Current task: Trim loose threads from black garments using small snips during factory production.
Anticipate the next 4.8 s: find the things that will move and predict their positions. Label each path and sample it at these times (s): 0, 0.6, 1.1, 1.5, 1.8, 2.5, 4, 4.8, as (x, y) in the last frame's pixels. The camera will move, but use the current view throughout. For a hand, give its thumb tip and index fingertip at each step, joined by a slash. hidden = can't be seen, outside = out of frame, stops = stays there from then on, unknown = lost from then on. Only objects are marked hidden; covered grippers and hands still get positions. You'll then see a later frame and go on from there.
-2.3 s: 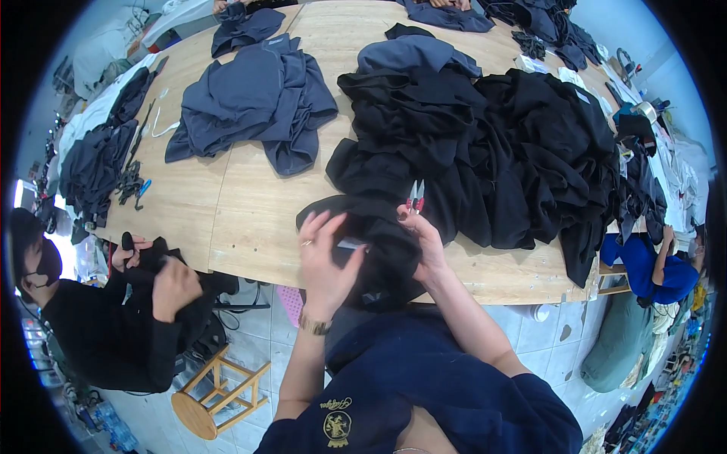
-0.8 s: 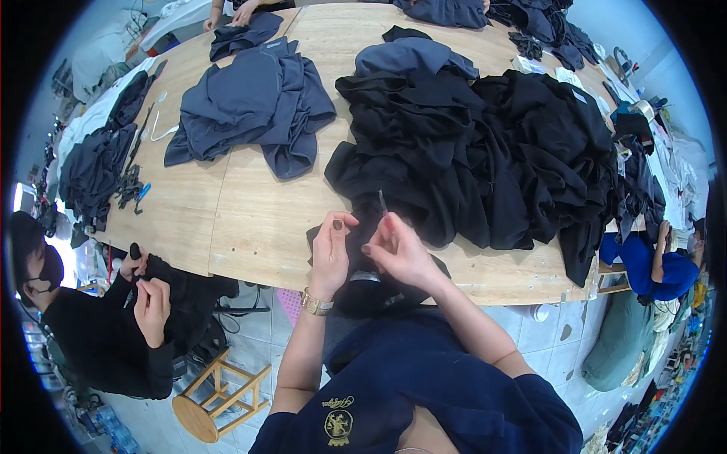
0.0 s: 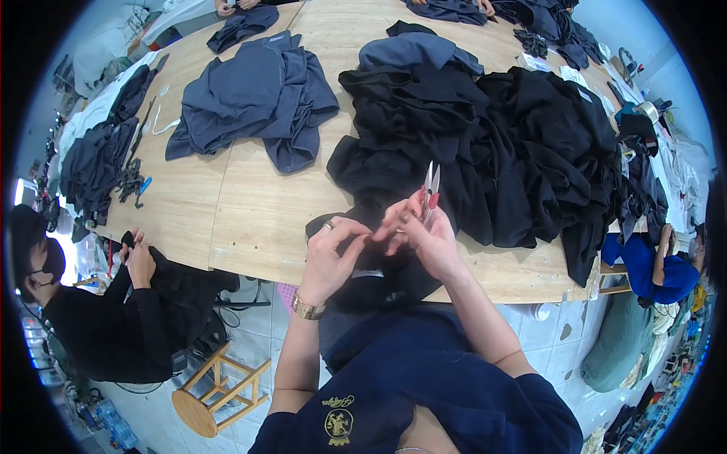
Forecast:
red-handled thread snips: (429, 193) (389, 245) (403, 215) (403, 202) (405, 208) (389, 247) (381, 232) (396, 236)
left hand: (363, 238)/(363, 231) (356, 226)/(357, 226) (349, 223)/(347, 215) (370, 254)/(356, 219) (370, 253)/(366, 237) (354, 236)/(352, 238) (341, 229)/(337, 231) (359, 235)/(359, 234)
right hand: (401, 212)/(410, 218) (384, 257)/(402, 250) (387, 237)/(394, 234) (383, 219)/(384, 223) (387, 223)/(387, 228) (387, 257)/(405, 256) (368, 247)/(368, 245) (397, 236)/(404, 243)

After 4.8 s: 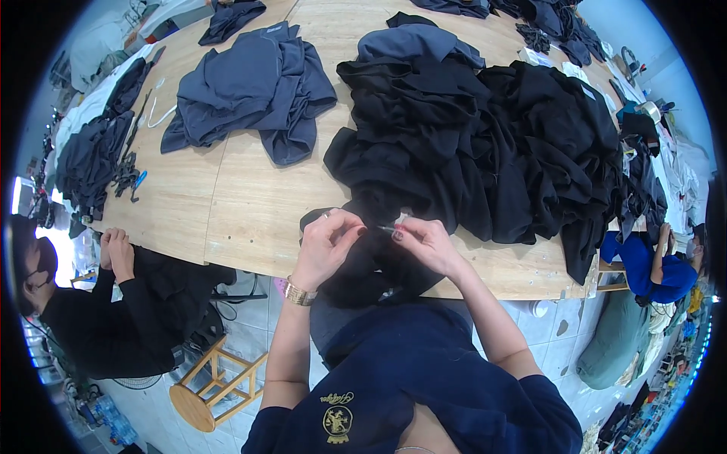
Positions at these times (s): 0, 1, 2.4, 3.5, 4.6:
red-handled thread snips: (394, 230) (373, 236) (398, 213) (387, 243) (384, 223)
left hand: (357, 229)/(357, 227) (347, 209)/(343, 208) (365, 238)/(363, 232) (366, 245)/(353, 219) (345, 226)/(347, 211)
right hand: (396, 230)/(403, 237) (362, 250)/(370, 237) (382, 232)/(382, 234) (381, 252)/(399, 249) (370, 231)/(369, 226)

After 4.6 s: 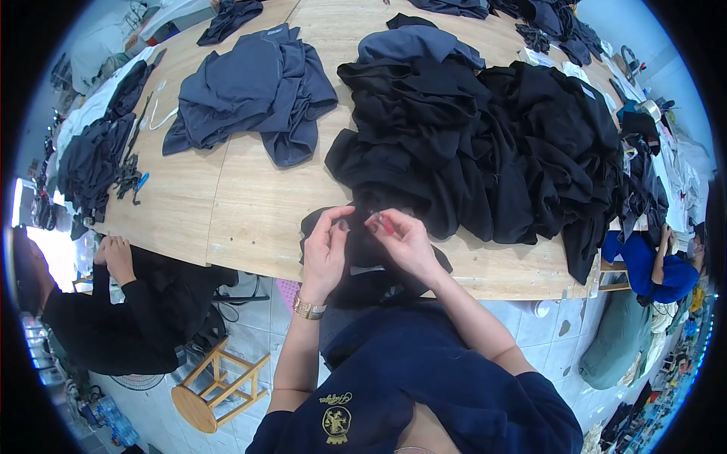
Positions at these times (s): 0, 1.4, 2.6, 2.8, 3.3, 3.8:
red-handled thread snips: (385, 224) (382, 241) (413, 229) (405, 235) (411, 221) (400, 221)
left hand: (346, 227)/(348, 212) (348, 228)/(347, 213) (342, 251)/(338, 217) (340, 247)/(330, 209) (327, 240)/(322, 206) (345, 241)/(338, 205)
right hand: (371, 232)/(369, 227) (378, 252)/(397, 244) (403, 250)/(415, 237) (384, 251)/(394, 239) (400, 241)/(400, 233) (391, 243)/(379, 231)

